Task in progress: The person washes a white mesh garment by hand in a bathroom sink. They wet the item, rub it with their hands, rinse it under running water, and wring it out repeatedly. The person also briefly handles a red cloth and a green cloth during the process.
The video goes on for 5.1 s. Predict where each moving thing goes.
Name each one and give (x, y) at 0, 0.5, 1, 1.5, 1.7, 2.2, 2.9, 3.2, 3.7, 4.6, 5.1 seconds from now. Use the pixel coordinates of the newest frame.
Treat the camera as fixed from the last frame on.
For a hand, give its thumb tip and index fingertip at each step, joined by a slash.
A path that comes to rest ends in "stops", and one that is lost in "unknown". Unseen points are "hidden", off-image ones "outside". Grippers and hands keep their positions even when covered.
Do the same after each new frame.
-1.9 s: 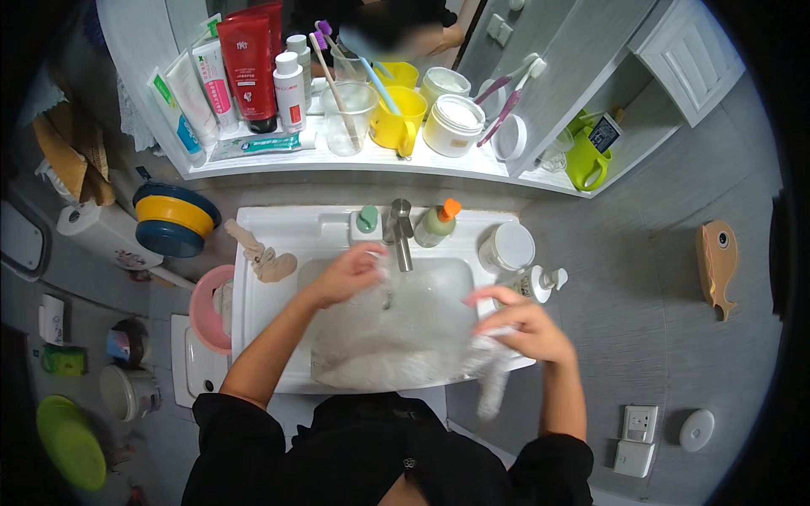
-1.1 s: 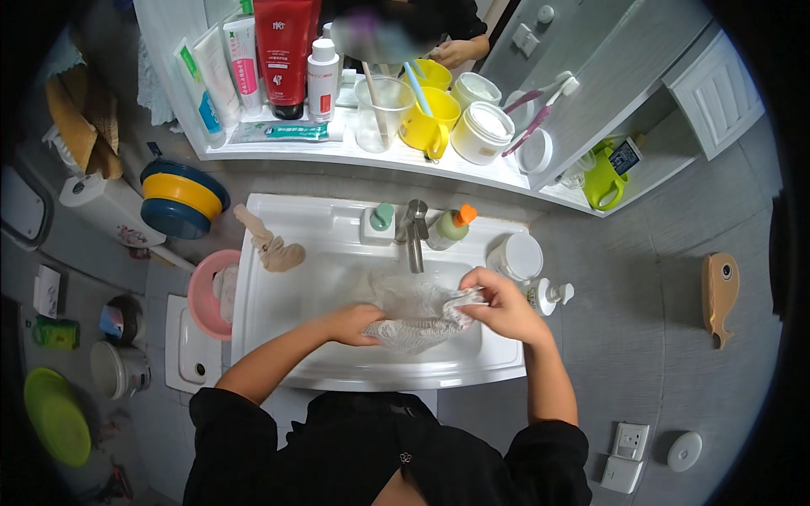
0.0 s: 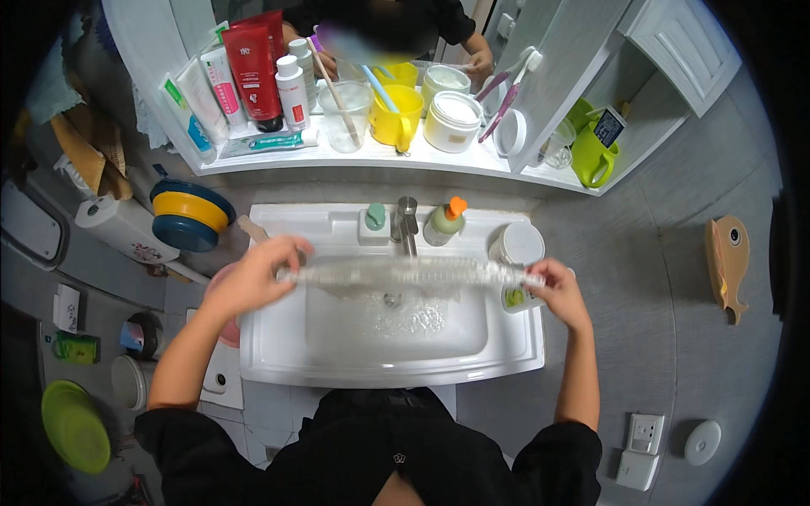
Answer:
white mesh lace garment: (408, 276) (392, 333) (402, 295) (397, 319) (393, 321) (389, 307) (400, 310) (388, 308) (393, 307) (406, 311) (386, 310)
left hand: (296, 281)/(296, 269) (321, 381)/(333, 372) (312, 290)/(321, 280) (314, 348)/(322, 343) (324, 342)/(328, 338) (361, 325)/(366, 305) (387, 321)/(388, 310) (366, 332)/(369, 329) (347, 329)/(338, 321) (365, 329)/(369, 330) (390, 298)/(395, 293)
right hand: (525, 291)/(529, 282) (467, 380)/(463, 373) (493, 306)/(489, 298) (483, 360)/(478, 354) (468, 352)/(465, 347) (421, 326)/(423, 302) (417, 325)/(418, 313) (428, 265)/(424, 241) (418, 332)/(414, 314) (394, 317)/(398, 312) (353, 356)/(340, 328)

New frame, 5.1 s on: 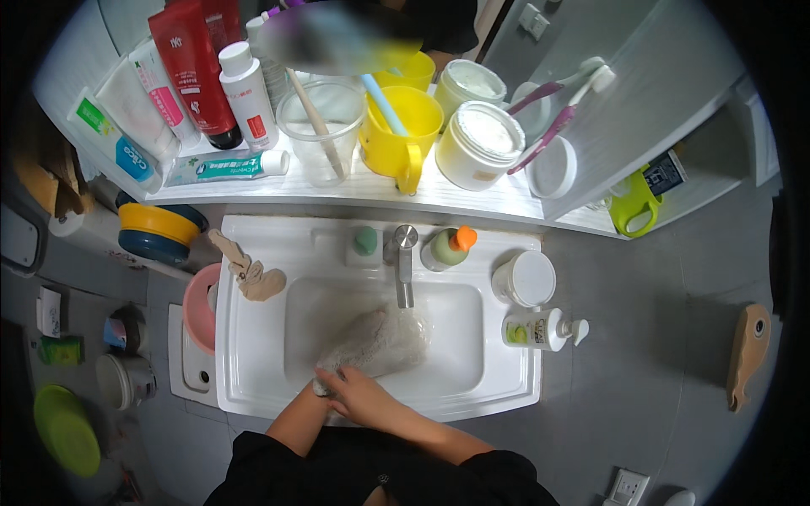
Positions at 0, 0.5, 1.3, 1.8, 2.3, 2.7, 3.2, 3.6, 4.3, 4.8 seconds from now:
white mesh lace garment: (373, 344) (366, 351) (352, 365) (362, 371) (383, 380) (367, 389) (348, 356) (331, 374) (332, 381) (332, 364)
small orange soap piece: hidden (751, 340) (736, 339) (620, 362) (467, 361) (375, 348) (370, 367) (348, 376) hidden hidden
left hand: (379, 325)/(384, 318) (392, 331)/(398, 315) (388, 368)/(393, 343) (402, 368)/(401, 356) (396, 370)/(396, 344) (402, 380)/(406, 356) (333, 328)/(353, 325) (342, 351)/(348, 345) (368, 378)/(364, 358) (360, 363)/(358, 344)
right hand: (337, 401)/(322, 372) (622, 413)/(629, 401) (742, 336)/(740, 326) unknown

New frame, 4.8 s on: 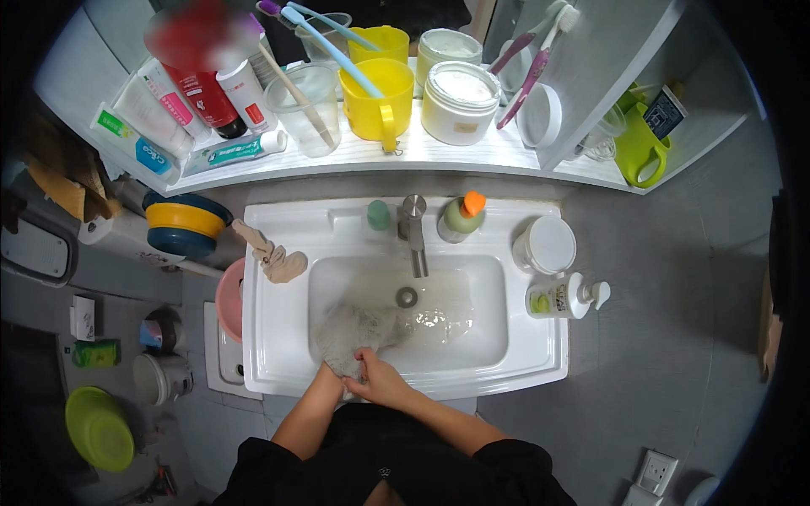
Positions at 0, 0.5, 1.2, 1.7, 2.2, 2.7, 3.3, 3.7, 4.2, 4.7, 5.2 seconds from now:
white mesh lace garment: (352, 339) (350, 353) (344, 372) (351, 354) (357, 359) (362, 359) (391, 323) (364, 347) (363, 342) (363, 351) (365, 354)
left hand: (379, 336)/(377, 318) (385, 339)/(383, 319) (386, 346)/(383, 322) (384, 353)/(380, 326) (391, 352)/(383, 322) (398, 350)/(392, 326) (344, 315)/(347, 312) (366, 327)/(372, 316) (383, 343)/(372, 316) (375, 347)/(378, 332) (387, 353)/(393, 335)
right hand: (358, 369)/(362, 361) (324, 367)/(322, 363) (380, 305)/(375, 301) (387, 311)/(372, 313) (429, 312)/(422, 305) (398, 302)/(392, 298) (426, 300)/(423, 290) (384, 327)/(380, 320) (355, 332)/(352, 318) (394, 301)/(390, 298) (384, 312)/(383, 311)

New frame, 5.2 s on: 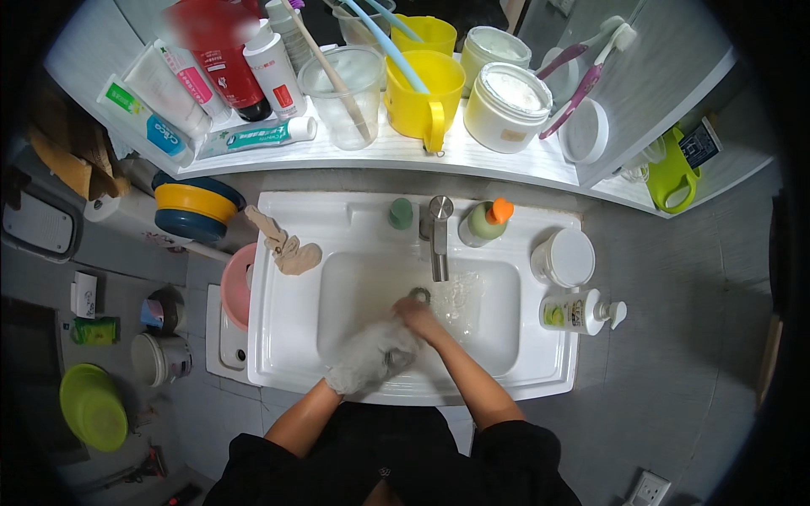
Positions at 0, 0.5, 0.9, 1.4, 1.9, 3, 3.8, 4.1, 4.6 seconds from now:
white mesh lace garment: (372, 355) (356, 339) (347, 346) (353, 341) (349, 332) (353, 355) (360, 344) (360, 343) (364, 354)
left hand: (395, 355)/(402, 337) (386, 331)/(387, 308) (361, 317)/(377, 304) (356, 325)/(365, 311) (346, 322)/(354, 311) (390, 349)/(376, 321) (396, 337)/(390, 321) (397, 337)/(389, 320) (389, 337)/(387, 312)
right hand: (392, 313)/(392, 311) (338, 360)/(339, 357) (355, 329)/(354, 316) (377, 321)/(379, 318) (381, 329)/(385, 317) (376, 318)/(373, 313) (399, 305)/(388, 302) (398, 305)/(386, 304) (373, 308)/(371, 300)

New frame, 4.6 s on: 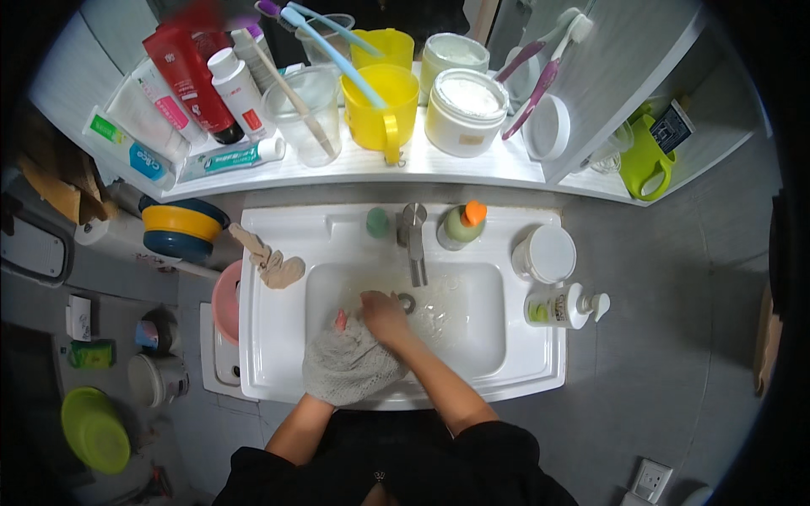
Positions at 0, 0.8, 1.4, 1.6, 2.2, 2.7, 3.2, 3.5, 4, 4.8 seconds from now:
white mesh lace garment: (351, 362) (340, 345) (347, 344) (355, 344) (367, 331) (382, 326) (388, 326) (401, 332) (388, 335) (394, 340)
small orange soap piece: hidden (450, 340) (653, 351) (766, 331) stops
left hand: (373, 343)/(369, 320) (368, 350)/(362, 335) (370, 342)/(376, 333) (364, 313)/(390, 325) (358, 348)/(361, 347) (396, 324)/(403, 327) (394, 322)/(405, 326) (390, 324)/(403, 333) (385, 324)/(392, 323) (381, 323)/(392, 320)
right hand: (356, 316)/(354, 308) (449, 331)/(447, 334) unknown

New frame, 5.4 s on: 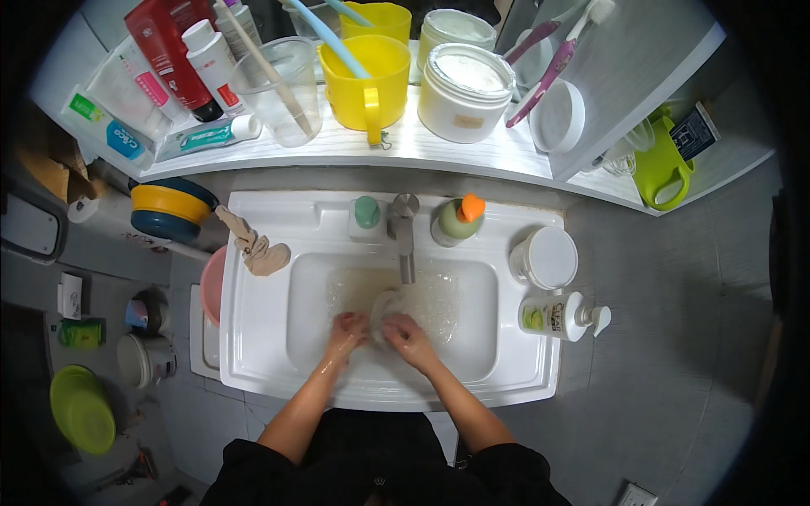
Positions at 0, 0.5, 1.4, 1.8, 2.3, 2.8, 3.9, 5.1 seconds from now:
white mesh lace garment: (382, 319) (386, 316) (405, 330) (437, 335) (421, 304) (397, 292) (363, 327) (364, 324)
left hand: (367, 315)/(360, 315) (344, 315)/(358, 312) (371, 321)/(366, 291) (410, 285)/(413, 287) (376, 280)/(373, 270) (237, 207)/(233, 200) (240, 250)/(234, 251) (116, 113)/(119, 123)
right hand: (389, 324)/(389, 320) (426, 323)/(425, 326) (442, 292)/(435, 293) (476, 295)/(480, 280) (641, 218)/(613, 205) unknown

